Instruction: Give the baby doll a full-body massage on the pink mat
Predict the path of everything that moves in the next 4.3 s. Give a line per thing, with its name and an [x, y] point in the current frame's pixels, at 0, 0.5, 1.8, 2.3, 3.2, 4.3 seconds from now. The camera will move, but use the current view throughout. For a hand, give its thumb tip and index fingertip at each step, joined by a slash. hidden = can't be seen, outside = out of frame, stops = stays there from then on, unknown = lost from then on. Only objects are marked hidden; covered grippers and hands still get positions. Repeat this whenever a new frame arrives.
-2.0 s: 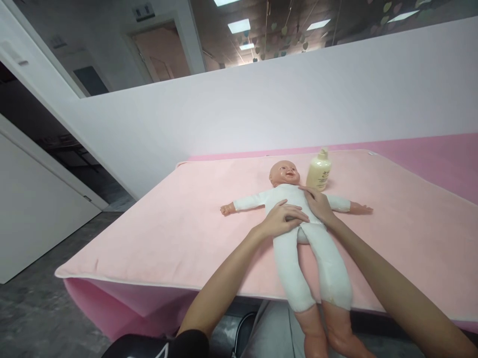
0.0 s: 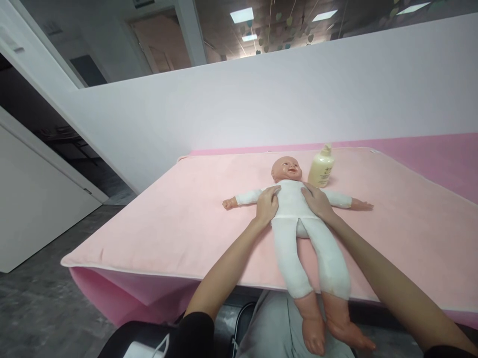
left hand: [275, 197]/[283, 188] [302, 210]/[311, 206] [274, 194]/[280, 185] [288, 212]/[309, 209] [278, 192]/[280, 184] [279, 193]/[278, 185]
right hand: [302, 188]/[300, 184] [304, 187]/[301, 183] [285, 200]/[280, 193] [306, 187]/[299, 183] [289, 211]/[284, 210] [302, 187]/[303, 187]

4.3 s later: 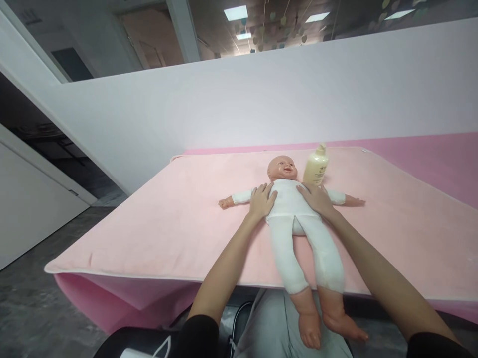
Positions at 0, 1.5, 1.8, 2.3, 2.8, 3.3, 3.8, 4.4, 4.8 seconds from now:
left hand: [275, 192]/[274, 184] [229, 186]/[232, 187] [263, 190]/[245, 174] [266, 194]/[273, 178] [269, 194]/[277, 182] [267, 195]/[275, 180] [265, 195]/[272, 178] unknown

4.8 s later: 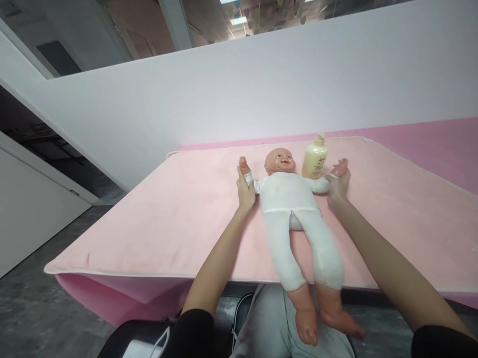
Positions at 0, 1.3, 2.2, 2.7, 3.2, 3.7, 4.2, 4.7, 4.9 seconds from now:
left hand: [251, 182]/[237, 167] [262, 189]/[272, 176] [260, 189]/[264, 169] unknown
right hand: [328, 175]/[339, 162] [310, 188]/[294, 173] [305, 183]/[304, 164] [336, 177]/[341, 170] [318, 175]/[328, 154] [309, 187]/[292, 175] [310, 187]/[292, 176] [306, 185]/[291, 176] [306, 186]/[290, 174]

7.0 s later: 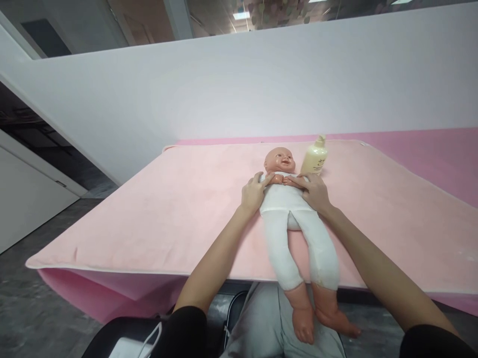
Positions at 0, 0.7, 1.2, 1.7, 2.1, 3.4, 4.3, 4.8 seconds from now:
left hand: [262, 186]/[273, 174] [258, 181]/[251, 163] [248, 178]/[237, 162] [263, 186]/[274, 175] [265, 187]/[277, 177] unknown
right hand: [304, 186]/[289, 178] [308, 178]/[323, 160] [321, 179]/[334, 159] [304, 186]/[291, 176] [304, 185]/[290, 175] [324, 177]/[336, 164] [303, 185]/[290, 177] [326, 175]/[346, 162]

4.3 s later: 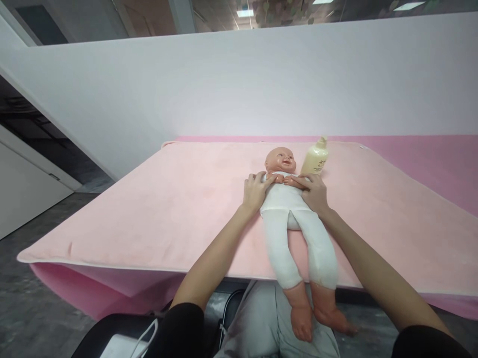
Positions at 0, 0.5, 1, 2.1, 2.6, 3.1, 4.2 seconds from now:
left hand: [266, 184]/[276, 176] [250, 177]/[234, 161] [265, 182]/[275, 173] [236, 178]/[236, 175] [243, 173]/[247, 172] [261, 175]/[257, 166] [264, 182]/[260, 170]
right hand: [303, 186]/[291, 177] [326, 177]/[346, 164] [312, 181]/[311, 165] [339, 179]/[336, 178] [330, 175]/[322, 175] [309, 176]/[309, 167] [307, 178]/[305, 175]

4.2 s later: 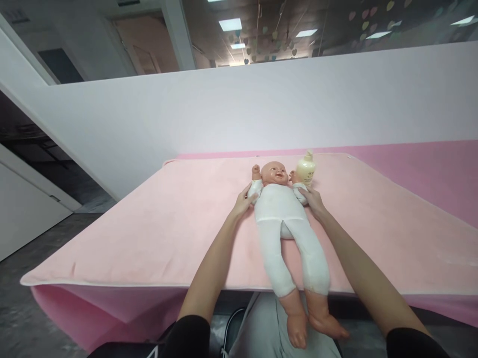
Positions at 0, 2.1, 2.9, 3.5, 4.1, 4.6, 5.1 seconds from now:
left hand: [259, 194]/[255, 183] [253, 193]/[255, 181] [253, 202]/[252, 199] [256, 190]/[257, 190] [256, 195]/[257, 182] [251, 202]/[253, 198] [256, 195]/[259, 186]
right hand: [299, 188]/[297, 186] [302, 191]/[297, 189] [301, 200]/[302, 199] [297, 186]/[295, 192] [297, 191]/[295, 190] [300, 199]/[297, 194] [300, 195]/[297, 190]

